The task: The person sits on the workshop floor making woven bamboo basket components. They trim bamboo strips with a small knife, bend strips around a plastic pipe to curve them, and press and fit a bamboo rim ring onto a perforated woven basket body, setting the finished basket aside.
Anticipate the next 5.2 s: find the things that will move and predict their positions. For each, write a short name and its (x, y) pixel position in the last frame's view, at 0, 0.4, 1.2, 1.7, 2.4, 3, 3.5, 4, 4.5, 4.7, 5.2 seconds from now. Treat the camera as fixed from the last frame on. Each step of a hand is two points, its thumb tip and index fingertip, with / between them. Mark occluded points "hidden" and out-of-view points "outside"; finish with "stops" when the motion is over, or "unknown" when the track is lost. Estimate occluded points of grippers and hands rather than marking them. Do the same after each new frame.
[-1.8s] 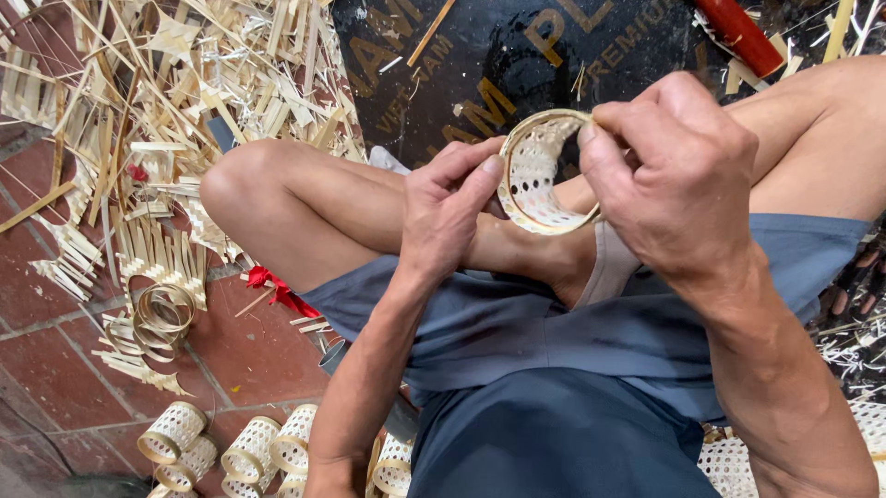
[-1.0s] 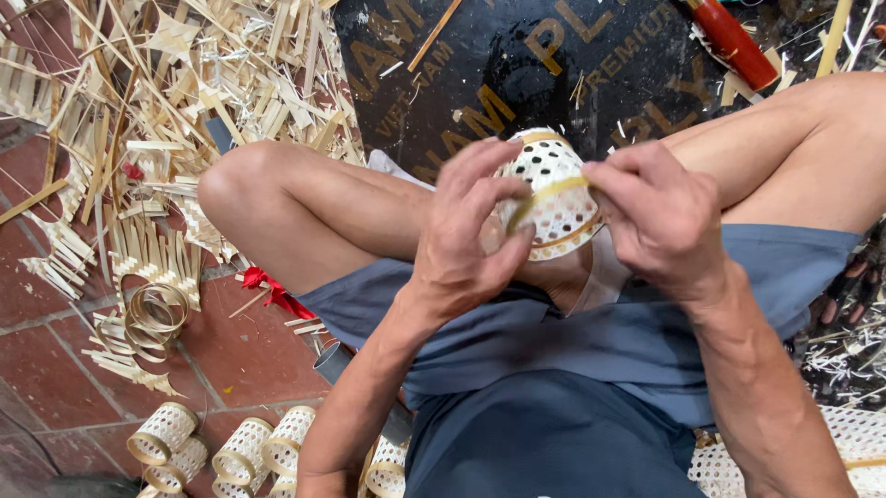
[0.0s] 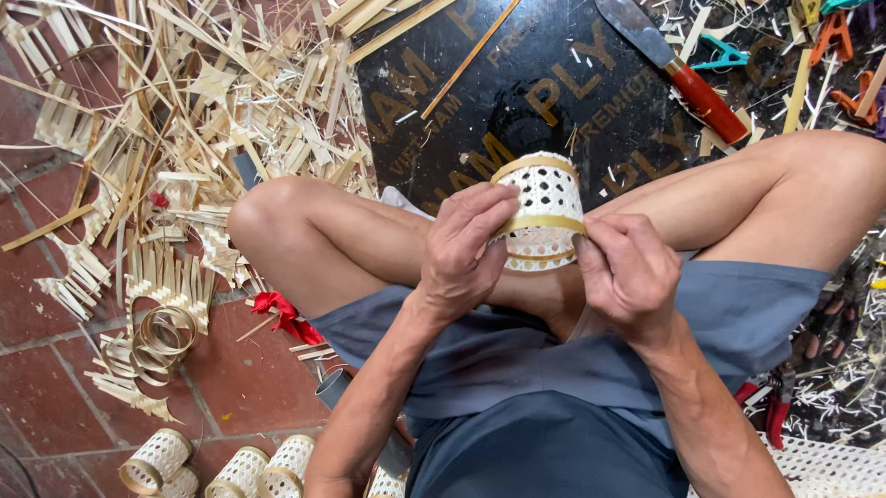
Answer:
perforated woven bamboo basket: (539, 210) (527, 208) (528, 192) (526, 161) (541, 158) (535, 139) (507, 123) (501, 125) (522, 143) (536, 147) (537, 151)
round woven bamboo disc: hidden hidden hidden hidden hidden outside outside outside (560, 159) (545, 155) (542, 150)
left hand: (497, 231)/(513, 200) (504, 240)/(509, 224) (494, 153)/(508, 157) (484, 159)/(485, 139) (503, 180)/(501, 146) (517, 180)/(506, 150) (527, 161)/(519, 137) (520, 146)/(514, 130) (509, 161)/(506, 137) (510, 155)/(504, 130) (516, 160)/(505, 135)
right hand: (581, 230)/(588, 220) (571, 253)/(584, 238) (572, 166)/(566, 160) (565, 168)/(565, 143) (563, 175)/(570, 146) (605, 88)/(613, 76) outside outside (608, 164)/(606, 159) (586, 156)/(585, 154) (584, 142)/(586, 141)

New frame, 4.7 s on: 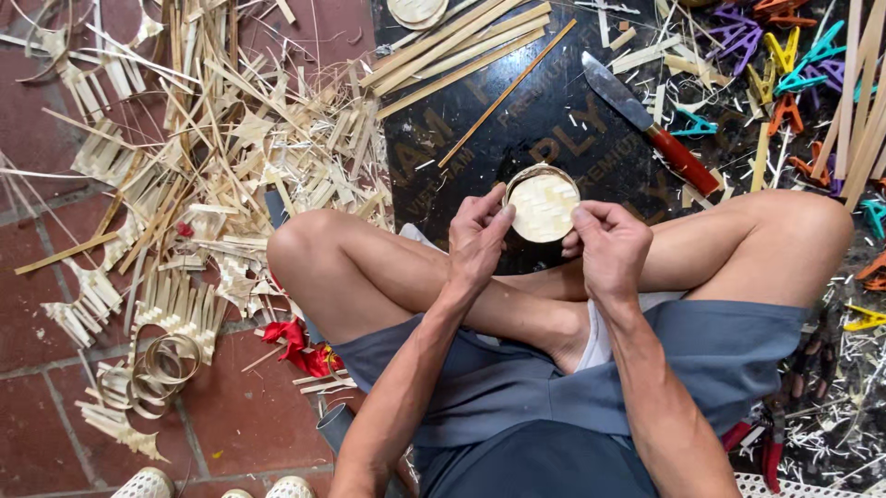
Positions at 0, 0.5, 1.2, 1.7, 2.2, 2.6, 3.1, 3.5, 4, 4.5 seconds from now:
round woven bamboo disc: (544, 208) (542, 203) (547, 198) (545, 198) (548, 209) (549, 206) (548, 189) stops
thin bamboo strip: (507, 94) (507, 94) (507, 94) (507, 94) (507, 94) (507, 94) (506, 82) (515, 62) (598, 180) (590, 229)
knife with red handle: (651, 129) (651, 129) (651, 129) (651, 129) (651, 129) (651, 129) (645, 126) (664, 87) (672, 132) (664, 311)
left hand: (511, 207)/(505, 185) (516, 211)/(506, 190) (522, 212)/(508, 184) (528, 213)/(507, 190) (521, 206)/(516, 179) (523, 204)/(517, 185) (464, 155)/(460, 151) (471, 177)/(475, 163) (569, 184)/(580, 172) (567, 226)/(596, 219)
right hand: (578, 210)/(576, 208) (576, 198)/(577, 198) (548, 210)/(573, 188) (548, 205)/(572, 183) (555, 193)/(554, 174) (562, 182)/(562, 164) (626, 137)/(645, 112) (656, 84)/(655, 69) (630, 156)/(621, 129) (716, 284)/(646, 203)

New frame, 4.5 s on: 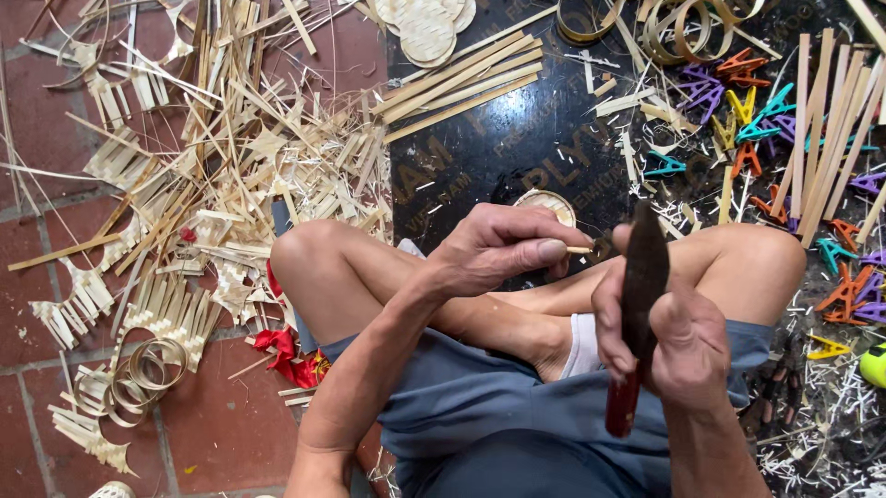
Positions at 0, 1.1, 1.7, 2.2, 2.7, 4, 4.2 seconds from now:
thin bamboo strip: (574, 250) (324, 268) (291, 285) (262, 299) (135, 312) (269, 307) (265, 301)
knife with red handle: (635, 321) (526, 391) (424, 389) (498, 281) (391, 245) (453, 345) (456, 354)
left hand: (555, 250)/(580, 246) (450, 324)/(452, 306) (396, 328)/(350, 287) (93, 427)/(157, 386) (166, 321)/(207, 313) (388, 303)/(388, 290) (388, 315)/(386, 304)
right hand: (680, 302)/(623, 233) (511, 367)/(484, 312) (443, 351)/(423, 381) (512, 218)/(495, 241) (384, 229)/(393, 240) (455, 308)/(414, 302) (460, 317)/(428, 328)

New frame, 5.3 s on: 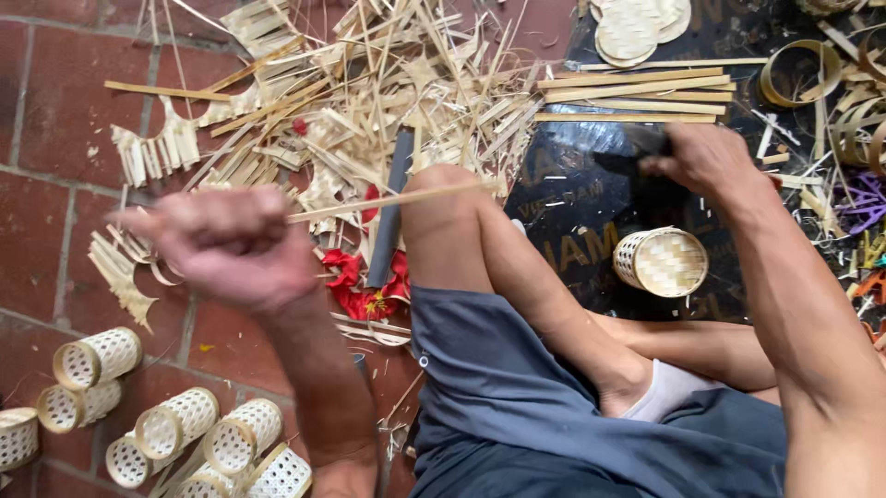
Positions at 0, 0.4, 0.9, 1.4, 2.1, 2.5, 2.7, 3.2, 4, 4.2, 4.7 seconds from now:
thin bamboo strip: (325, 212) (521, 175) (583, 208) (644, 272) (744, 446) (667, 388) (599, 441) (613, 430) (638, 409) (649, 426) (670, 299)
knife with red handle: (678, 145) (750, 208) stops
gray plastic pipe: (389, 208) (389, 208) (388, 199) (530, 188) (629, 272) (674, 328) (688, 396) (654, 253) (671, 374) (676, 378) (691, 286)
left hand: (112, 227)/(198, 246) (378, 133)/(419, 175) (400, 225)/(376, 212) (495, 230)/(513, 212) (578, 284)/(609, 297) (596, 337)/(629, 371) (604, 388)/(630, 443) (601, 288)/(602, 239) (616, 366)/(668, 416) (632, 379)/(690, 407) (648, 314)/(683, 260)
right hand: (644, 166)/(668, 146) (649, 192)/(612, 192) (655, 220)/(629, 215) (737, 307)/(709, 302) outside (835, 374)/(796, 385) (659, 304)/(639, 309) (829, 325)/(831, 311) (700, 346)/(668, 330) (694, 353)/(630, 317) (677, 322)/(728, 265)

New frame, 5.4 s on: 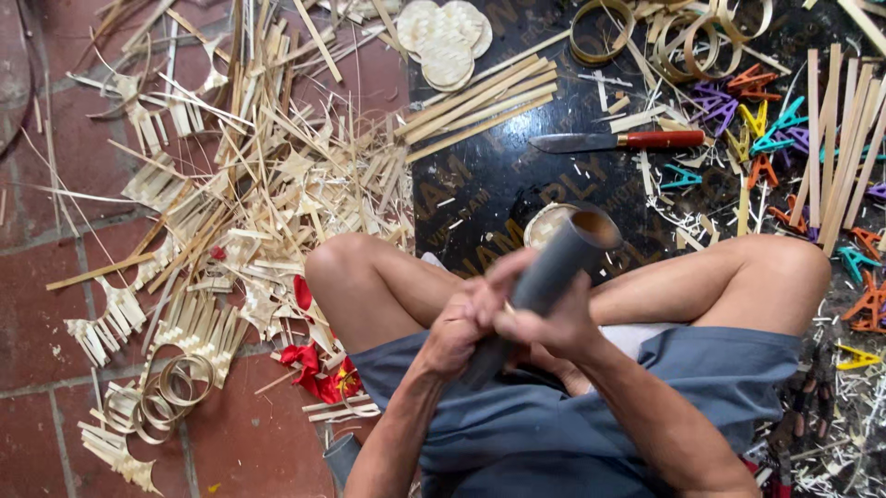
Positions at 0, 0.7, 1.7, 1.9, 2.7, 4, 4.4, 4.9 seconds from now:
thin bamboo strip: (507, 310) (494, 226) (482, 295) (469, 331) (439, 311) (438, 317) (454, 368) (417, 322)
gray plastic pipe: (533, 297) (268, 246) (307, 255) stops
dark metal snips: (814, 394) (814, 394) (814, 394) (814, 394) (539, 345) (526, 363) (551, 369) (602, 316)
left hand: (503, 311)/(521, 306) (282, 256)/(269, 263) (464, 317)/(473, 296) (463, 336)/(472, 317) (497, 337)/(497, 329) (493, 351)/(481, 345) (452, 335)/(439, 315) (375, 297)/(397, 286)
right hand: (498, 318)/(495, 273) (501, 238)/(495, 231) outside (829, 445)/(860, 443) (560, 381)/(558, 361) (551, 405)/(551, 397) (564, 402)/(569, 399) (618, 361)/(605, 326)

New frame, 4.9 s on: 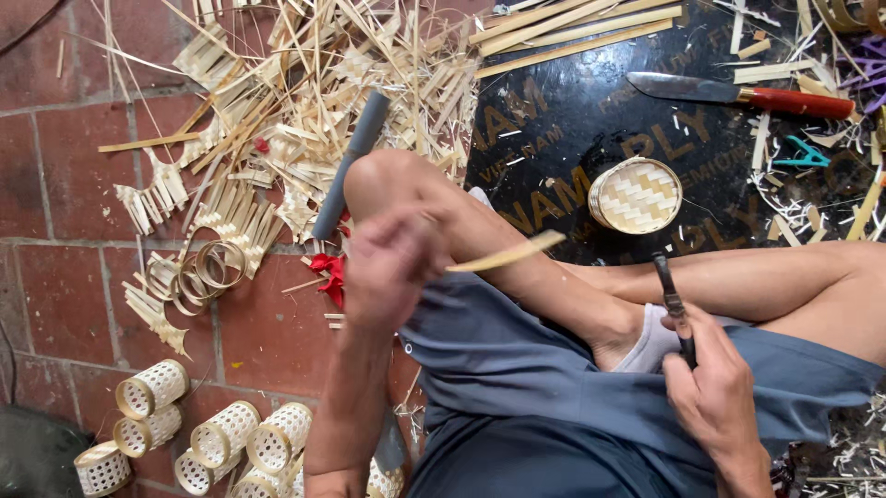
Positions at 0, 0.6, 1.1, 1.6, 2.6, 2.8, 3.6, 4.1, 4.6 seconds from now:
perforated woven bamboo basket: (635, 195) (635, 195) (635, 195) (635, 195) (635, 195) (635, 195) (643, 220) (637, 223) (645, 220)
round woven bamboo disc: (640, 196) (640, 196) (640, 196) (640, 196) (640, 196) (640, 196) (645, 222) (639, 224) (647, 222)
thin bamboo strip: (464, 266) (475, 250) (472, 249) (478, 257) (595, 289) (627, 315) (645, 191) (640, 195) (647, 199)
dark metal snips: (674, 304) (578, 317) (567, 313) (570, 321) (846, 415) outside stops
left hand: (423, 229)/(450, 222) (540, 291)/(540, 286) (517, 290)/(520, 284) (530, 298)/(521, 297) (455, 252)/(489, 243) (495, 260)/(524, 257) (589, 274)/(607, 263) (602, 261)/(607, 256) (613, 268)/(604, 260)
right hand: (670, 354)/(668, 314) (593, 350)/(598, 341) (584, 349)/(580, 338) (584, 367)/(582, 356) (880, 403)/outside (793, 371)/(768, 323) (648, 291)/(644, 274) (640, 286)/(635, 268) (624, 252)/(624, 242)

